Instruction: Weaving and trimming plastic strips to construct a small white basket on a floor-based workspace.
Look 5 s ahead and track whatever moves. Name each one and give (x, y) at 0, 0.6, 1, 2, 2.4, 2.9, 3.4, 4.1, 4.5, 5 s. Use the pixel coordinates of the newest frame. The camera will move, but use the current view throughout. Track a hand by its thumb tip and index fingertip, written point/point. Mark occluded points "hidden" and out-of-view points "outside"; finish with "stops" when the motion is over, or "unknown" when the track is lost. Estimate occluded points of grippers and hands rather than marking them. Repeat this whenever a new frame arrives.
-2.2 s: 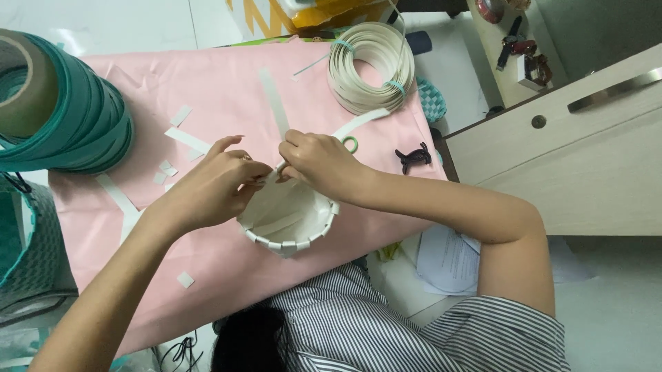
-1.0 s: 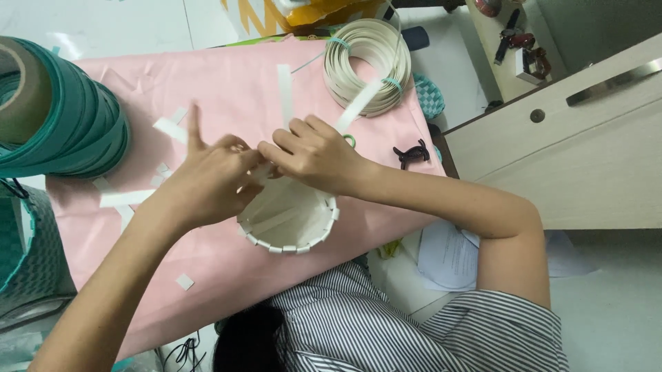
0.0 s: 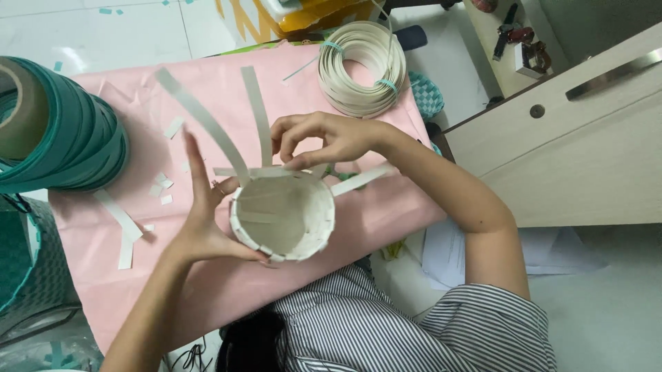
small white woven basket: (282, 214) (240, 215) (241, 220) (232, 198) (225, 187) (225, 179) (230, 178) (263, 168) (251, 171) (255, 188)
green-handled scissors: (336, 173) (336, 173) (336, 173) (336, 173) (336, 173) (336, 173) (336, 173) (336, 173) (363, 167) (340, 222)
left hand: (269, 264)/(186, 142) (211, 243)/(242, 165) (219, 250)/(247, 171) (297, 273)/(305, 257) (266, 218)/(269, 185) (257, 189)/(258, 180) (260, 190)/(265, 187) (261, 186)/(265, 183) (250, 183)/(255, 176) (255, 188)/(259, 183)
right hand: (293, 169)/(292, 169) (286, 195)/(263, 191) (284, 189)/(293, 179) (273, 186)/(269, 173) (267, 189)/(277, 187) (258, 190)/(264, 184) (268, 193)/(270, 182) (361, 176)/(347, 150) (363, 184)/(353, 165) (336, 247)/(320, 222)

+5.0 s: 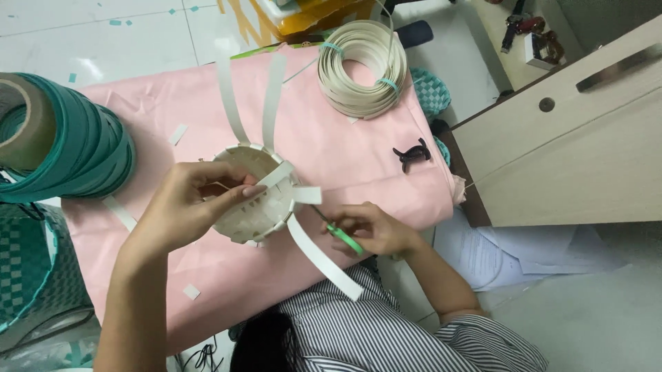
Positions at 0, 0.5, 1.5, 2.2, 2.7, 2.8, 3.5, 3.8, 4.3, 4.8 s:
small white woven basket: (253, 194) (270, 195) (266, 189) (268, 186) (271, 179) (274, 178) (287, 173) (292, 197) (276, 202) (269, 201)
green-handled scissors: (333, 228) (321, 212) (309, 218) (308, 218) (312, 213) (314, 212) (366, 181) (355, 191) stops
left hand: (253, 194)/(257, 190) (277, 192)/(277, 189) (268, 194)/(272, 203) (273, 197)/(281, 205) (281, 204)/(290, 209) (269, 200)/(278, 202) (283, 223)/(229, 121) (303, 223)/(236, 172) (295, 233)/(221, 187) (297, 235)/(212, 185)
right hand: (339, 251)/(322, 225) (337, 232)/(317, 211) (319, 238)/(311, 234) (317, 242)/(305, 224) (316, 238)/(307, 226) (321, 240)/(312, 219) (379, 197)/(367, 162) (341, 167)/(336, 161) (304, 173)/(309, 168) (292, 171)/(283, 165)

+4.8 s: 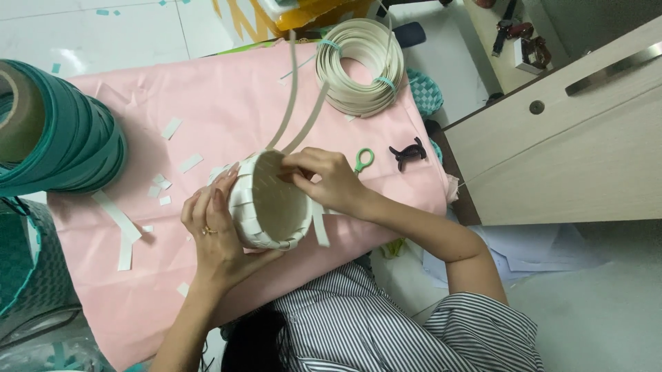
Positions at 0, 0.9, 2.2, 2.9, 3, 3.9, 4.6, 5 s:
small white woven basket: (269, 200) (265, 202) (251, 208) (243, 186) (241, 175) (246, 177) (261, 188) (262, 187)
left hand: (297, 235)/(214, 183) (289, 226)/(219, 187) (279, 244)/(204, 190) (262, 246)/(164, 173) (250, 240)/(180, 136) (253, 226)/(187, 118) (268, 236)/(225, 139) (268, 238)/(234, 144)
right hand: (291, 170)/(282, 164) (289, 179)/(281, 171) (293, 175)/(287, 164) (275, 142)/(282, 149) (264, 119)/(272, 135) (272, 147)/(289, 150) (352, 97)/(263, 136) (269, 172)/(275, 141)

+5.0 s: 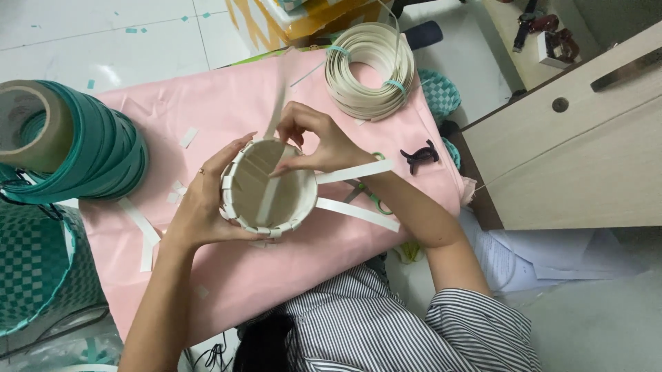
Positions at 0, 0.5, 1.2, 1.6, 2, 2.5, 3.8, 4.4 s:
small white woven basket: (269, 187) (273, 182) (282, 189) (273, 181) (246, 160) (247, 157) (250, 158) (245, 152)
green-handled scissors: (364, 188) (364, 188) (364, 188) (364, 188) (364, 188) (364, 188) (382, 188) (280, 162)
black claw clip: (420, 156) (420, 156) (420, 156) (420, 156) (420, 156) (420, 156) (408, 164) (408, 169)
left hand: (276, 236)/(240, 146) (285, 229)/(246, 139) (296, 233)/(263, 146) (286, 229)/(245, 133) (245, 154)/(243, 137) (247, 142)/(247, 149) (232, 114)/(235, 128) (224, 98)/(235, 117)
right hand: (275, 172)/(281, 141) (275, 147)/(291, 125) (279, 155)/(292, 158) (278, 147)/(278, 153) (265, 151)/(260, 157) (309, 146)/(300, 113) (376, 216)/(351, 198) (299, 179)/(286, 181)

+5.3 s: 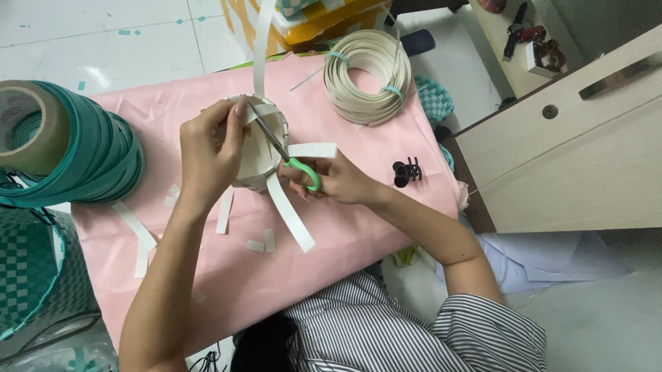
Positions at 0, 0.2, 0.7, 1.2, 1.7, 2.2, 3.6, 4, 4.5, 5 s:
small white woven basket: (253, 143) (254, 141) (252, 129) (255, 130) (257, 130) (259, 130) (272, 128) (281, 129) (281, 129) (282, 141)
green-handled scissors: (287, 157) (287, 159) (286, 156) (288, 161) (291, 162) (294, 163) (325, 205) stops
left hand: (239, 103)/(254, 124) (241, 105)/(256, 125) (238, 103)/(254, 122) (249, 114)/(258, 127) (254, 117)/(264, 127) (259, 118)/(267, 129) (264, 194)/(229, 112) (271, 196)/(229, 119) (288, 192)/(232, 101) (295, 188)/(243, 119)
right hand: (288, 168)/(298, 184) (293, 168)/(292, 181) (287, 166)/(287, 174) (287, 171)/(289, 180) (289, 174)/(293, 188) (291, 170)/(301, 198) unknown

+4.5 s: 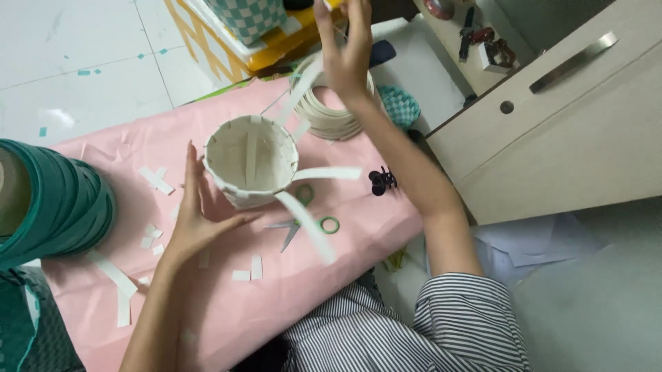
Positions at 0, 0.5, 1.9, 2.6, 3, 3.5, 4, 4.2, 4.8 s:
small white woven basket: (250, 161) (251, 171) (254, 182) (231, 214) stops
left hand: (262, 222)/(193, 140) (269, 216)/(207, 156) (281, 218)/(223, 168) (217, 263)/(211, 161) (232, 264)/(214, 167) (232, 257)/(206, 158) (229, 258)/(203, 159) (228, 259)/(202, 160) (222, 256)/(194, 158)
right hand: (319, 12)/outside (298, 121)/(291, 110) (275, 150)/(273, 144) (233, 182)/(224, 175) (236, 176)/(244, 174) (233, 175)/(246, 174) (236, 180)/(226, 180) (233, 180)/(233, 181) (228, 187)/(221, 175)

